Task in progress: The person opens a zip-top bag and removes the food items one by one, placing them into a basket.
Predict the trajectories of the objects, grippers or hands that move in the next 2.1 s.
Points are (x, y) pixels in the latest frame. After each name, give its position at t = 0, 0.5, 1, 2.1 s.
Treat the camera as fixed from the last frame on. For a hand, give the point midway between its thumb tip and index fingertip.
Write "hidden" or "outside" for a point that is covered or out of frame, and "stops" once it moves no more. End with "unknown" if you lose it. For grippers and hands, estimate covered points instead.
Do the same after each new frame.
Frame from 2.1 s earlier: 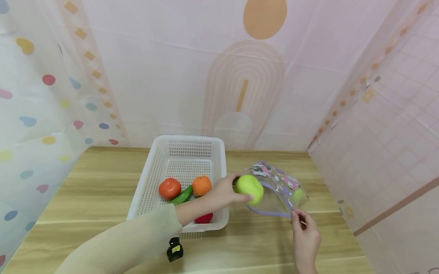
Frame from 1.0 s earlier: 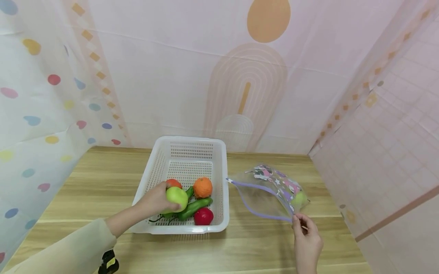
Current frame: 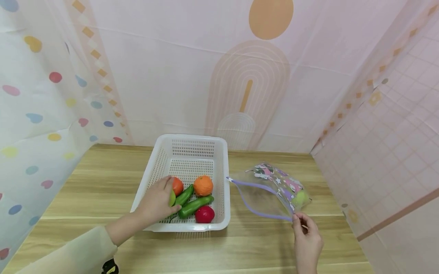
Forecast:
left hand: (168, 192) (196, 194) (223, 200) (265, 209)

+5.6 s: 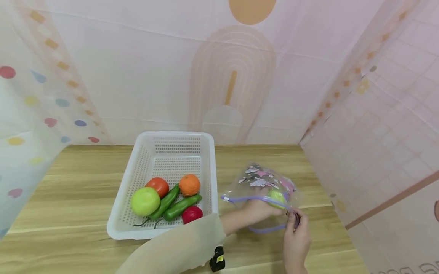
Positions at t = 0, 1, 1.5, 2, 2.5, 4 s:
green pear: hidden (222, 200) (182, 200) (175, 204) (177, 200) (172, 199)
right hand: (282, 210) (274, 209) (276, 213) (276, 217) (277, 215) (264, 212)

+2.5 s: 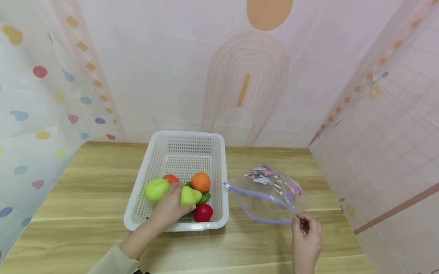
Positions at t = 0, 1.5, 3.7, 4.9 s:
clear printed zip-top bag: (268, 193) (268, 191) (265, 198) (261, 199)
left hand: (180, 192) (249, 204) unknown
right hand: (286, 216) (274, 212) (248, 222) (254, 224)

